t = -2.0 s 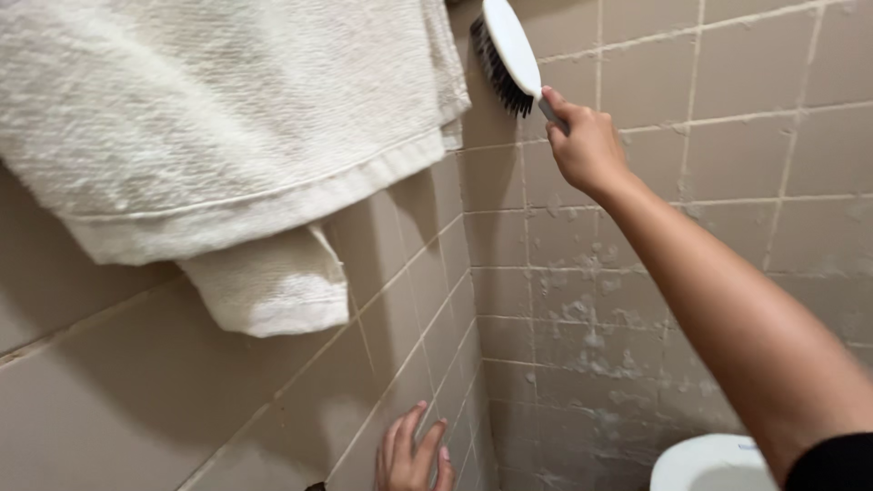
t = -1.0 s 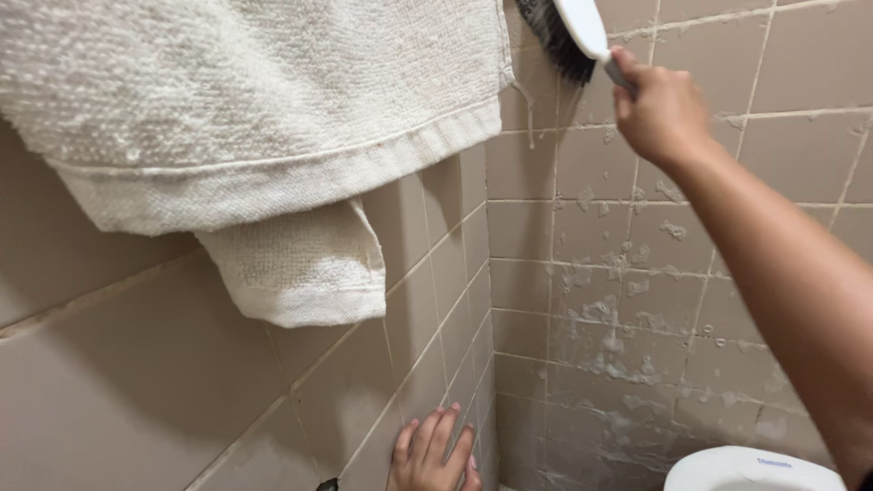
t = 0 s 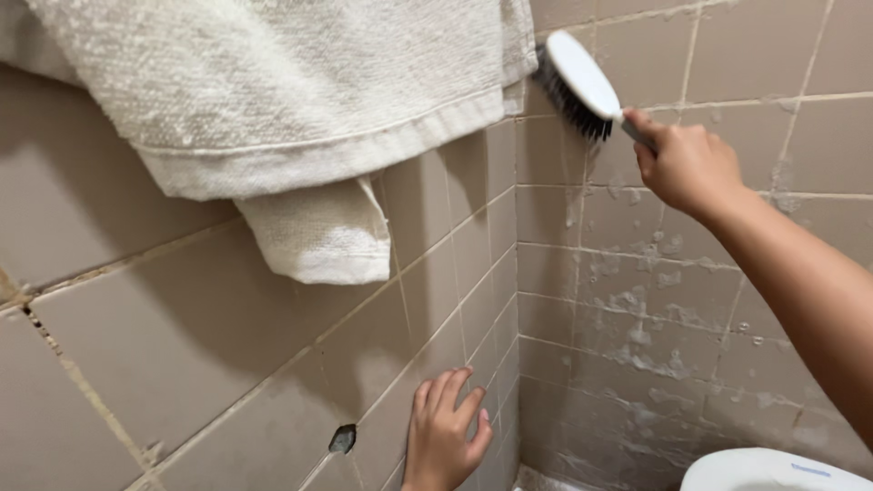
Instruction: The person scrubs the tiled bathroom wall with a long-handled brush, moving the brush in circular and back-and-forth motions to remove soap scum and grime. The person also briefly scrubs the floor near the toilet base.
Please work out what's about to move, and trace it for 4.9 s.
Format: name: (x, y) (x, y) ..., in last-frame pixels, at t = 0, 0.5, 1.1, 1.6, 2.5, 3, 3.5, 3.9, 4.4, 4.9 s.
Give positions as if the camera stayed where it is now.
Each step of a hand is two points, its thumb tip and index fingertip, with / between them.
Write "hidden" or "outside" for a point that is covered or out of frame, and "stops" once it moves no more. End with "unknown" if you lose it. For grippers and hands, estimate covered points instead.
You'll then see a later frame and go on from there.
white scrub brush with black bristles: (581, 85) (570, 75) (564, 113) (567, 86) (575, 133) (586, 74) (609, 132) (623, 121) (600, 175) (600, 138)
left hand: (481, 416)/(478, 394) (494, 420)/(487, 395) (492, 425)/(482, 398) (496, 425)/(485, 399) (497, 426)/(487, 402) (499, 422)/(488, 399) (500, 421)/(490, 400) (502, 420)/(492, 402) (497, 423)/(490, 406) (494, 421)/(488, 402)
right hand: (644, 145)/(632, 114) (624, 138)/(613, 105) (613, 175)/(608, 155) (604, 162)/(601, 123) (630, 193)/(623, 164) (634, 147)/(628, 114) (669, 198)/(661, 168) (672, 192)/(668, 155) (666, 228)/(651, 207) (655, 197)/(644, 176)

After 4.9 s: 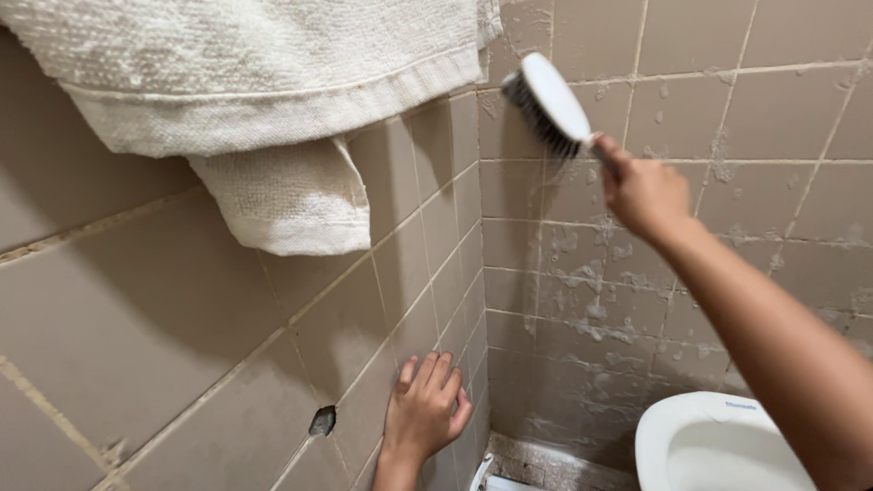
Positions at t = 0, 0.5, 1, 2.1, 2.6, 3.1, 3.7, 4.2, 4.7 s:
white scrub brush with black bristles: (554, 106) (542, 148) (539, 154) (523, 152) (547, 104) (558, 120) (562, 98) (559, 151) (535, 96)
right hand: (606, 165)/(595, 144) (607, 192)/(591, 167) (599, 199)/(588, 174) (572, 208)/(559, 179) (599, 166)/(589, 145) (614, 176)/(603, 152) (620, 156)/(610, 130) (620, 196)/(612, 178) (596, 143)/(588, 126)

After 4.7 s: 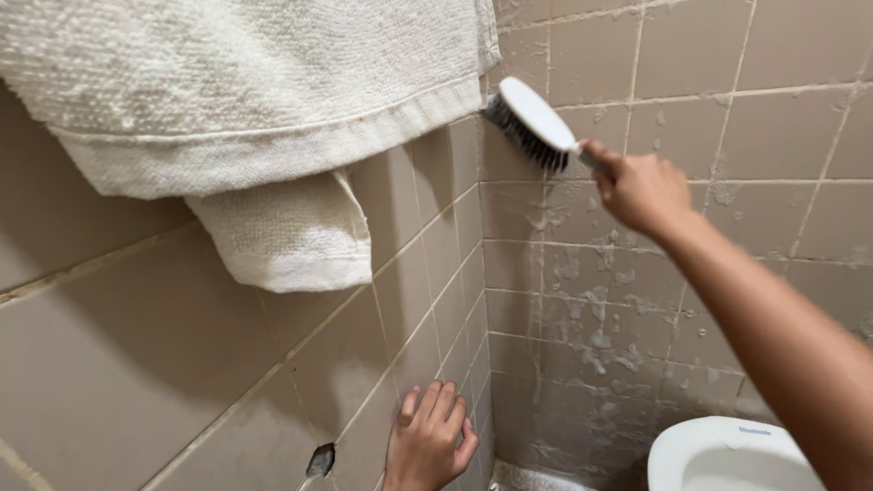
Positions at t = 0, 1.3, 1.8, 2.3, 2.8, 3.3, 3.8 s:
white scrub brush with black bristles: (535, 123) (553, 85) (585, 79) (533, 148) (529, 161) (535, 181) (523, 235)
right hand: (596, 168)/(588, 152) (606, 150)/(596, 122) (637, 147)/(633, 109) (587, 201)/(581, 176) (574, 231)/(568, 199) (585, 243)/(579, 212) (563, 299)/(559, 267)

